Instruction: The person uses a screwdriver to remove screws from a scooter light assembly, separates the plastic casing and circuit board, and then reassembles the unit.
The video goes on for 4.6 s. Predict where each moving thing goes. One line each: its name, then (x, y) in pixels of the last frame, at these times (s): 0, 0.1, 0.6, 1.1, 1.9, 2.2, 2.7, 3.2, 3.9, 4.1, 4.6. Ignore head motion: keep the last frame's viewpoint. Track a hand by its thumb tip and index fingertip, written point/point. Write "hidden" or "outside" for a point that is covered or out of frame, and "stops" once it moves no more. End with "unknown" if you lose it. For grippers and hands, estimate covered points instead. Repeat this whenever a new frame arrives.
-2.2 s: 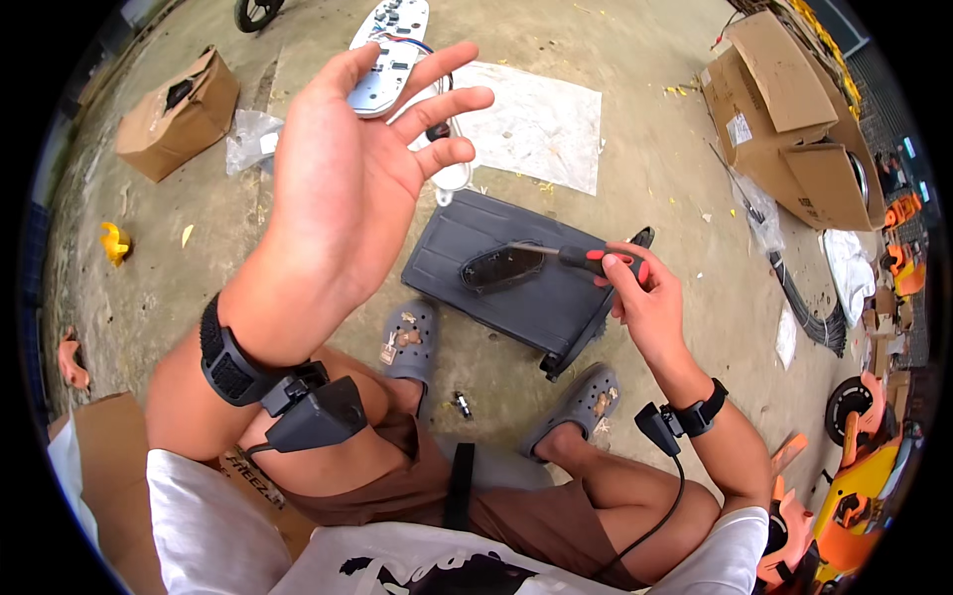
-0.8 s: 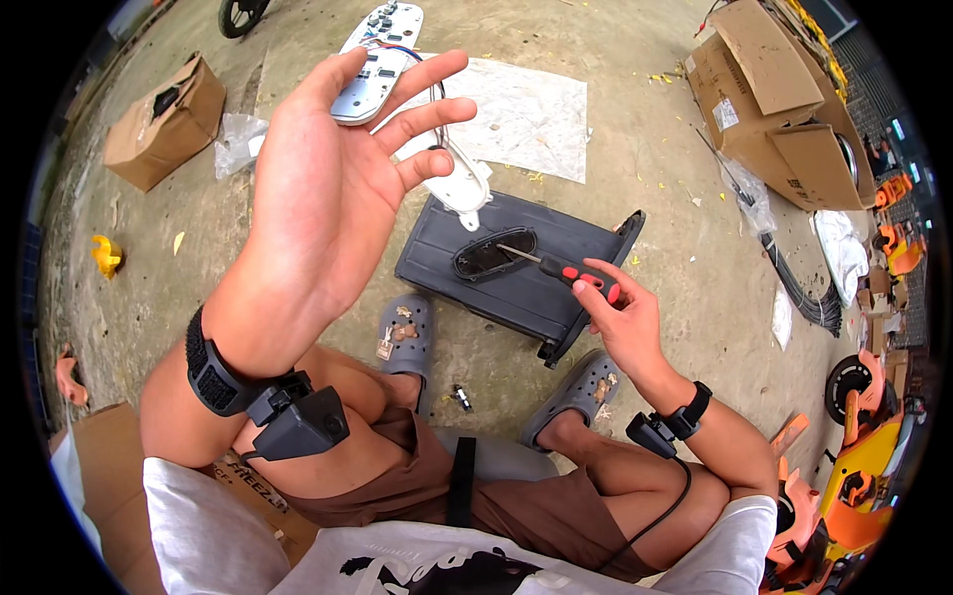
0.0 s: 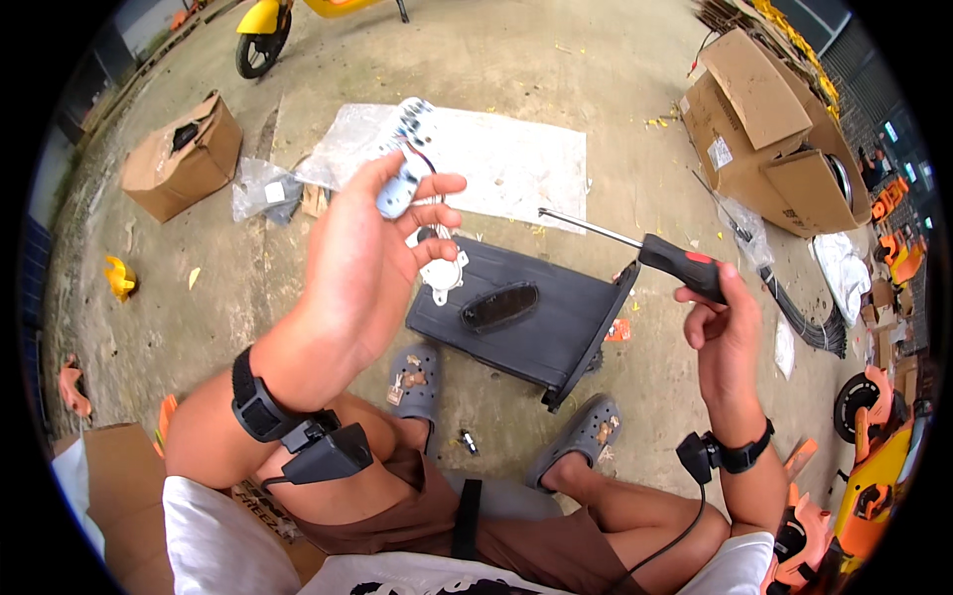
white oval circuit board with wired plastic casing: (405, 158) (418, 163) (496, 197) (514, 210) (514, 220) stops
black and red screwdriver: (649, 248) (670, 238) (681, 263) (654, 291) (651, 301) (647, 304) stops
left hand: (395, 160)/(431, 171) (404, 159)/(441, 173) (452, 176)/(531, 211) (472, 186)/(541, 233) (471, 195)/(533, 243) (477, 196)/(531, 247) (473, 198)/(525, 245) (472, 195)/(523, 240) (479, 196)/(523, 240) (477, 197)/(522, 239) (477, 200)/(531, 241)
right hand: (731, 263)/(693, 265) (768, 260)/(719, 257) (801, 290)/(741, 272) (769, 311)/(709, 298) (761, 333)/(710, 303) (753, 340)/(708, 300) (747, 349)/(706, 301) (745, 351)/(705, 303) (747, 338)/(702, 302) stops

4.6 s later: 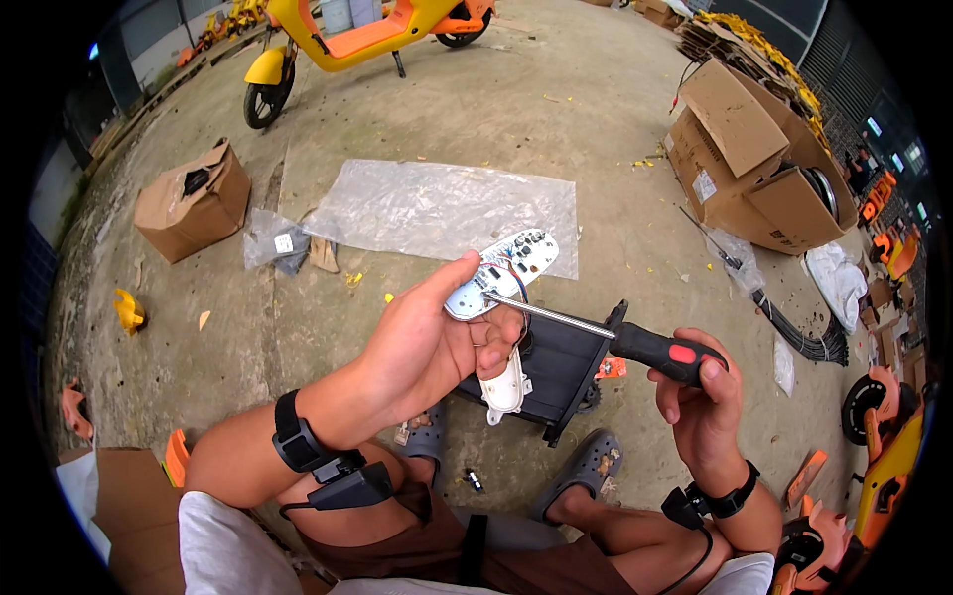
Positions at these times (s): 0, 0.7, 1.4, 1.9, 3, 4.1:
white oval circuit board with wired plastic casing: (502, 275) (508, 276) (515, 276) (580, 318) (620, 343) (619, 340)
black and red screwdriver: (616, 336) (623, 334) (676, 321) (687, 364) (654, 375) (649, 386)
left hand: (469, 256)/(514, 288) (480, 268)/(513, 297) (499, 287)/(530, 285) (563, 341)/(588, 324) (604, 348)/(625, 347) (613, 340)/(627, 336)
right hand: (713, 357)/(675, 327) (721, 362)/(682, 330) (774, 345)/(730, 323) (646, 370)/(652, 346) (625, 374)/(634, 357) (611, 396)/(611, 381)

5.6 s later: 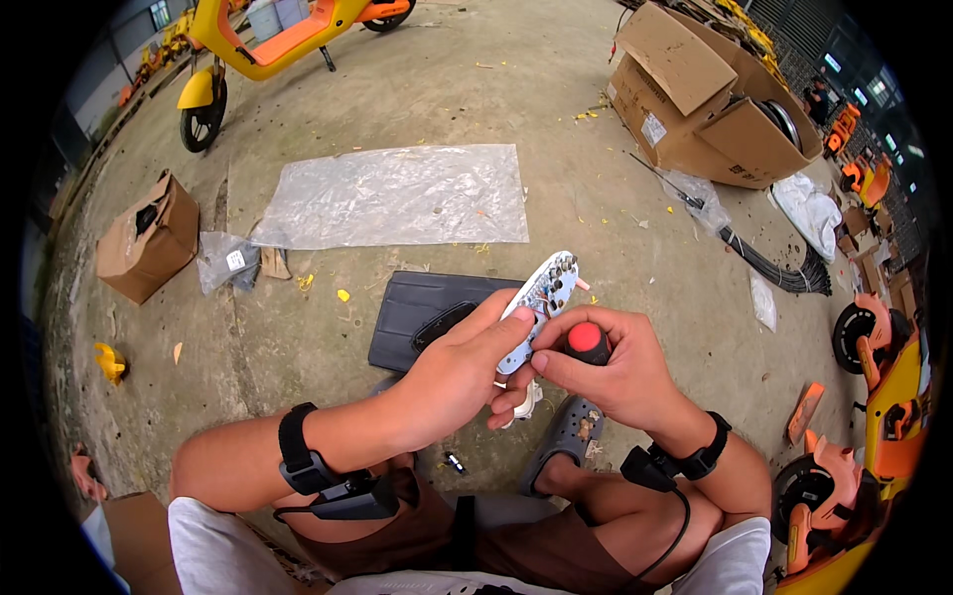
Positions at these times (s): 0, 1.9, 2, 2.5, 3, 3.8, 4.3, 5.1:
white oval circuit board with wired plastic casing: (538, 309) (541, 324) (542, 326) (543, 331) (566, 348) (554, 362) (549, 363) (545, 363)
black and red screwdriver: (585, 342) (588, 366) (580, 371) (641, 357) (678, 380) (612, 392) (611, 382) (610, 365)
left hand: (529, 309)/(554, 309) (523, 310)/(547, 343) (518, 311)/(541, 348) (511, 307)/(556, 332) (547, 390)/(572, 344) (558, 406)/(576, 355) (555, 405)/(575, 343) (561, 394)/(579, 358)
right hand: (542, 361)/(541, 348) (539, 374)/(542, 357) (539, 377)/(542, 360) (588, 355)/(593, 338) (617, 367)/(630, 348) (556, 382)/(570, 364) (557, 379)/(566, 360) (557, 373)/(571, 351)

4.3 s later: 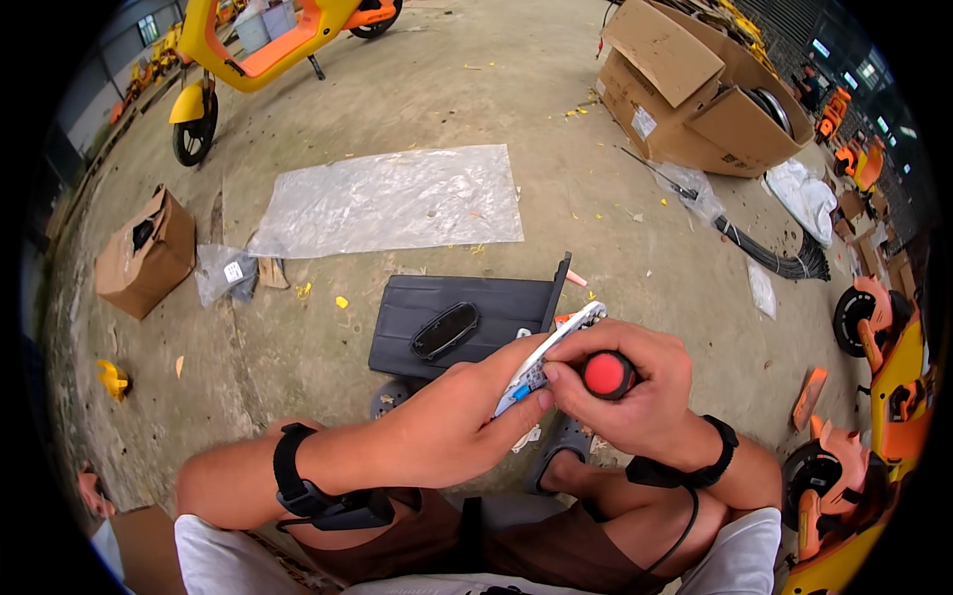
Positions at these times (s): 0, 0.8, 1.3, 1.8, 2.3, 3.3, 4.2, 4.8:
white oval circuit board with wired plastic casing: (543, 358) (540, 359) (519, 337) (518, 341) (518, 338) (515, 338) (506, 344) (502, 339)
black and red screwdriver: (606, 375) (605, 358) (720, 296) (661, 339) (664, 337) (661, 330) (649, 290) (646, 297)
left hand: (551, 400)/(569, 338) (557, 389)/(574, 353) (530, 360)/(536, 359) (525, 363)/(539, 361) (525, 361)/(536, 360) (527, 360)/(537, 357) (519, 363)/(526, 363) (515, 361)/(522, 361)
right hand: (552, 374)/(560, 355) (552, 368)/(566, 346) (841, 339)/(843, 229) (806, 448)/(827, 262) (806, 456)/(833, 271) (799, 381)/(819, 242) (815, 283)/(815, 202) (836, 314)/(812, 217)

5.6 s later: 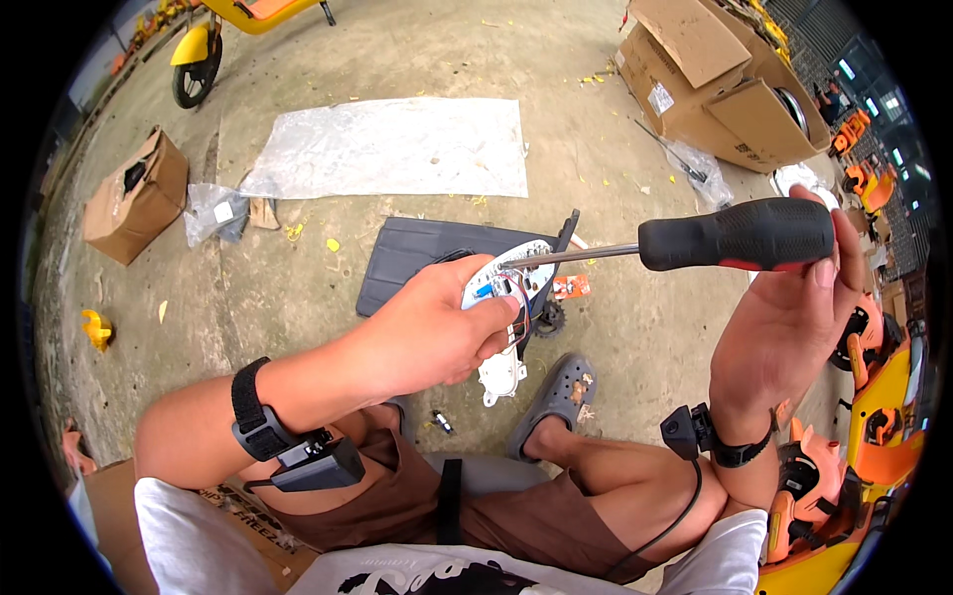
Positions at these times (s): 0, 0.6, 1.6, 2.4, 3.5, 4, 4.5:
white oval circuit board with wired plastic casing: (509, 280) (507, 277) (500, 274) (361, 150) (282, 150) stops
black and red screwdriver: (666, 245) (663, 240) (670, 253) (625, 273) (456, 284) (467, 281) (476, 275)
left hand: (519, 306)/(526, 307) (514, 307)/(525, 302) (508, 301)/(521, 289) (388, 145)/(412, 155) (298, 149)/(338, 137) (301, 155)/(336, 136) (303, 160)/(334, 138)
right hand: (834, 266)/(836, 202) (826, 267)/(840, 201) (822, 311)/(858, 226) (756, 232)/(735, 189) (484, 279)/(493, 257) (493, 276)/(501, 255) (514, 267)/(522, 247)

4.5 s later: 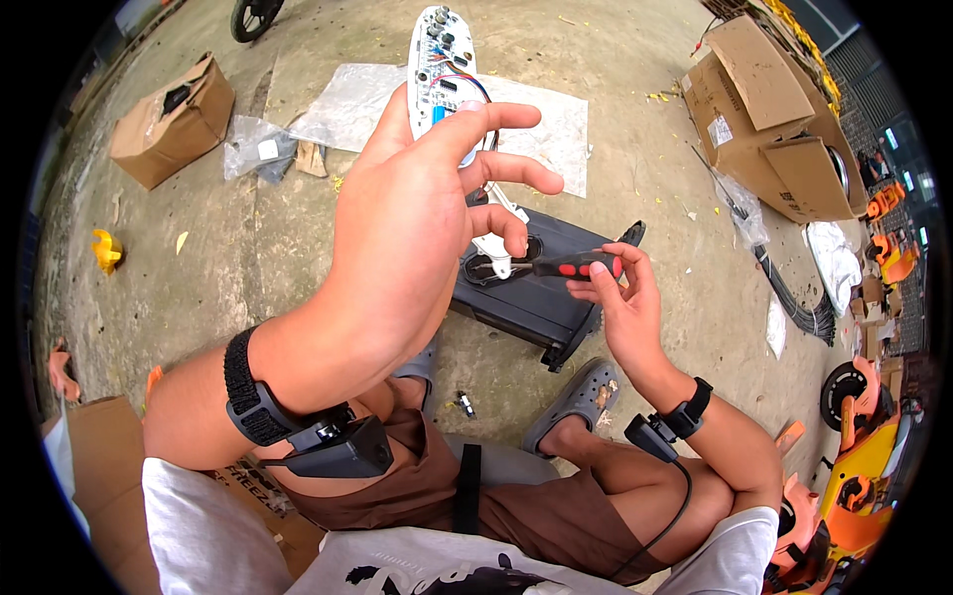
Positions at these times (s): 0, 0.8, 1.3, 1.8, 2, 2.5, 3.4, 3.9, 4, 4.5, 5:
white oval circuit board with wired plastic casing: (445, 82) (444, 83) (440, 81) (439, 80) (437, 80) (433, 81) (515, 109) (552, 123) stops
black and red screwdriver: (554, 266) (559, 269) (565, 267) (568, 265) (570, 266) (574, 261) (752, 214) (764, 240) (765, 239) (768, 247) (760, 243)
right hand: (595, 266)/(602, 249) (606, 261)/(613, 248) (614, 259)/(619, 250) (620, 257)/(623, 248) (620, 257)/(624, 249) (627, 253)/(629, 248) (839, 321)/(853, 277) (837, 366)/(864, 320) (836, 372)/(866, 325) (817, 398)/(866, 362) (796, 402)/(854, 379)

